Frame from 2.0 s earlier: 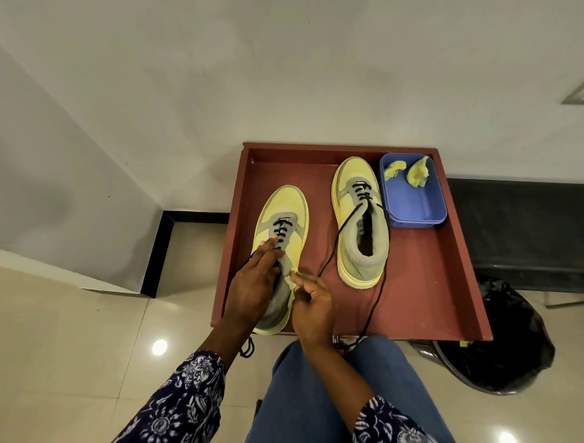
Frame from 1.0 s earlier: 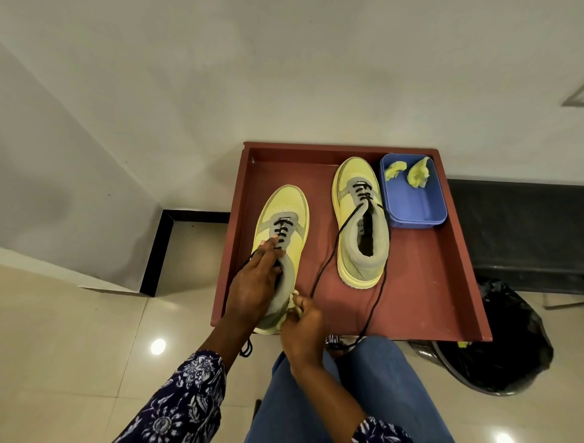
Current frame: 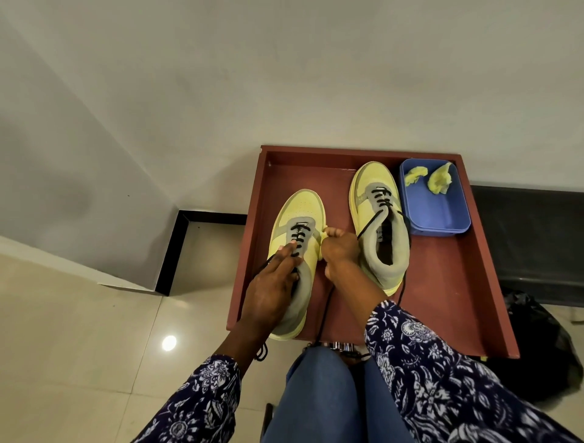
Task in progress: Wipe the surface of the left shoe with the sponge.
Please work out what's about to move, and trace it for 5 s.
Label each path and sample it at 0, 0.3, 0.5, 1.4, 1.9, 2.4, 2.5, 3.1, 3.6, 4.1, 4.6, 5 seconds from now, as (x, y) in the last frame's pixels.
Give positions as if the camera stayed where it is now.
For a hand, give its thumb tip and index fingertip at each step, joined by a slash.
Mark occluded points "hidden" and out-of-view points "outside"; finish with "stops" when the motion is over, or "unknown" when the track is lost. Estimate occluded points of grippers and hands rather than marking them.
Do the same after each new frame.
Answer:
yellow sponge piece: (323, 237) (323, 238) (320, 254) (328, 254) (324, 215) (326, 235) (325, 221) (321, 240) (313, 222) (304, 204) (298, 206) (283, 222)
left hand: (293, 270)/(300, 259) (292, 271)/(300, 255) (292, 268)/(302, 250) (297, 277)/(306, 270) (293, 278)/(306, 268) (293, 276)/(307, 269) (293, 277)/(307, 269) (292, 275)/(306, 268) (292, 276)/(305, 268) (293, 278)/(304, 262) (293, 277)/(293, 260) (293, 277)/(292, 260)
right hand: (325, 241)/(322, 231) (322, 246)/(324, 230) (321, 262)/(319, 244) (325, 257)/(326, 244) (333, 220)/(323, 204) (333, 243)/(323, 225) (332, 230)/(321, 213) (329, 248)/(322, 229) (299, 223)/(292, 212) (312, 200)/(302, 193) (306, 208)/(294, 199) (289, 218)/(277, 218)

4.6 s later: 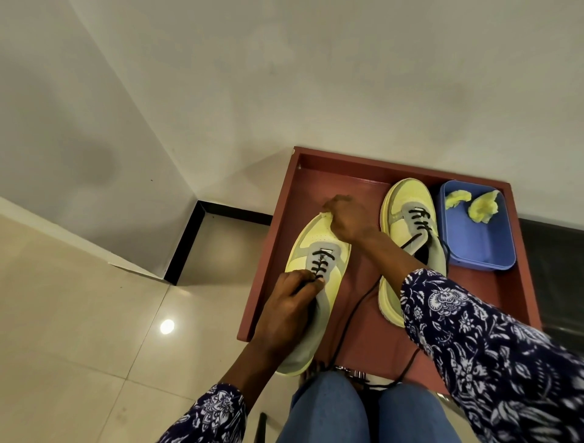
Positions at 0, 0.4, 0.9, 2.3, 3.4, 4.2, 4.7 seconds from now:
yellow sponge piece: (326, 216) (309, 230) (288, 250) (332, 218) hidden (340, 240) (333, 280)
right hand: (335, 219)/(322, 207) (315, 227)/(302, 225) (303, 251)/(289, 257) (341, 225)/(331, 209) (319, 221)/(310, 216) (340, 252)/(337, 230) (333, 299)/(328, 283)

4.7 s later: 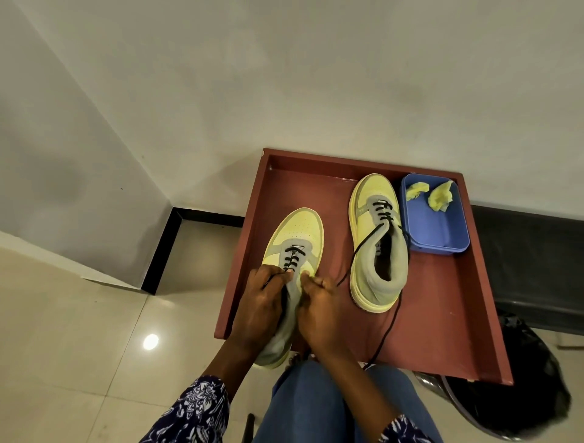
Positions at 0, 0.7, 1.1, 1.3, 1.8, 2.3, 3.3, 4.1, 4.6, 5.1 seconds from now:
yellow sponge piece: (306, 273) (316, 247) (310, 213) (311, 222) (315, 234) (314, 232) (309, 227) (301, 222) (296, 219) (305, 236)
right hand: (306, 291)/(301, 277) (321, 249)/(319, 236) (319, 215)/(310, 206) (319, 230)/(311, 217) (322, 237)/(315, 225) (322, 236)/(314, 219) (317, 229)/(303, 216) (296, 235)/(284, 236) (302, 215)/(295, 211) (313, 250)/(303, 236)

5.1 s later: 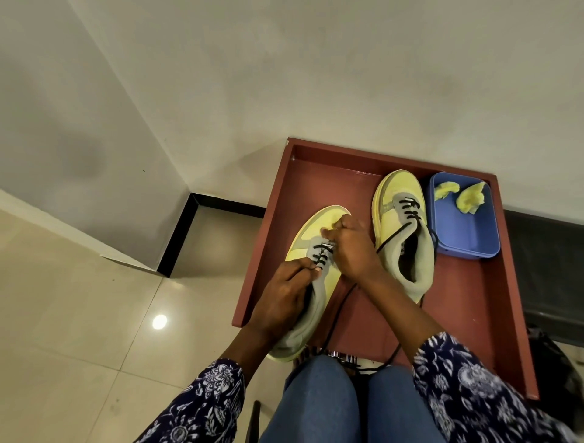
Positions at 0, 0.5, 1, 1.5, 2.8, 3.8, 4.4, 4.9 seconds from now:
yellow and grey sneaker: (309, 278) (310, 278) (311, 278) (312, 279) (300, 287) (308, 254) (318, 261) (317, 258)
yellow sponge piece: (327, 230) (346, 216) (346, 245) (337, 274) (394, 287) (381, 317) (369, 322) (352, 319)
left hand: (304, 275)/(312, 268) (305, 274)/(313, 268) (303, 275)/(312, 268) (311, 277)/(313, 269) (300, 244)/(312, 242) (294, 230)/(304, 233) (335, 235)/(345, 235) (322, 272)/(298, 247)
right hand: (334, 245)/(324, 230) (353, 231)/(346, 208) (343, 255)/(349, 237) (339, 284)/(334, 271) (408, 288)/(398, 265) (391, 317)/(383, 293) (379, 319)/(371, 296) (359, 315)/(352, 294)

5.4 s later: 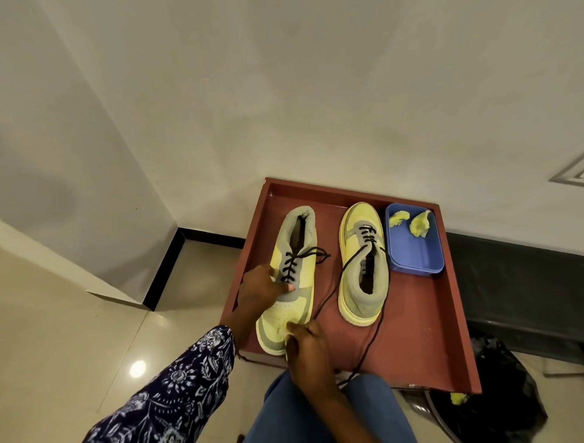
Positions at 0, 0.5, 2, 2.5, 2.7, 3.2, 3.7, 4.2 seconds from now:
yellow sponge piece: (287, 330) (304, 302) (300, 331) (311, 284) (309, 294) (298, 323) (312, 280) (302, 322)
left hand: (293, 284)/(275, 273) (293, 287)/(279, 286) (293, 285)/(278, 291) stops
right hand: (279, 331)/(287, 327) (311, 301)/(308, 291) (307, 331)/(300, 325) (321, 288)/(314, 276) (316, 301)/(310, 287) (298, 327)/(303, 313) (317, 282)/(315, 271) (307, 321)/(307, 310)

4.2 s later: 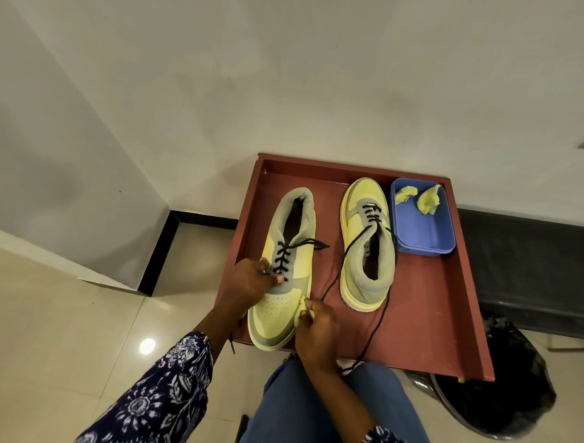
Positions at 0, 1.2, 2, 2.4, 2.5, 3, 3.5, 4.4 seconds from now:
yellow and grey sneaker: (285, 265) (285, 266) (284, 265) (284, 265) (283, 265) (283, 265) (284, 264) (273, 276)
yellow sponge piece: (302, 310) (304, 269) (304, 273) (305, 249) (295, 262) (302, 274) (311, 266) (296, 301)
left hand: (285, 274)/(274, 278) (283, 276)/(276, 281) (282, 274)/(275, 271) (281, 275)/(272, 281) (282, 273)/(274, 280) (282, 272)/(271, 265) (281, 272)/(273, 272) (259, 273)/(256, 262)
right hand: (307, 308)/(307, 296) (310, 267)/(305, 256) (309, 274)/(307, 261) (307, 256)/(304, 243) (299, 275)/(293, 258) (305, 281)/(303, 267) (317, 270)/(315, 255) (300, 305)/(295, 289)

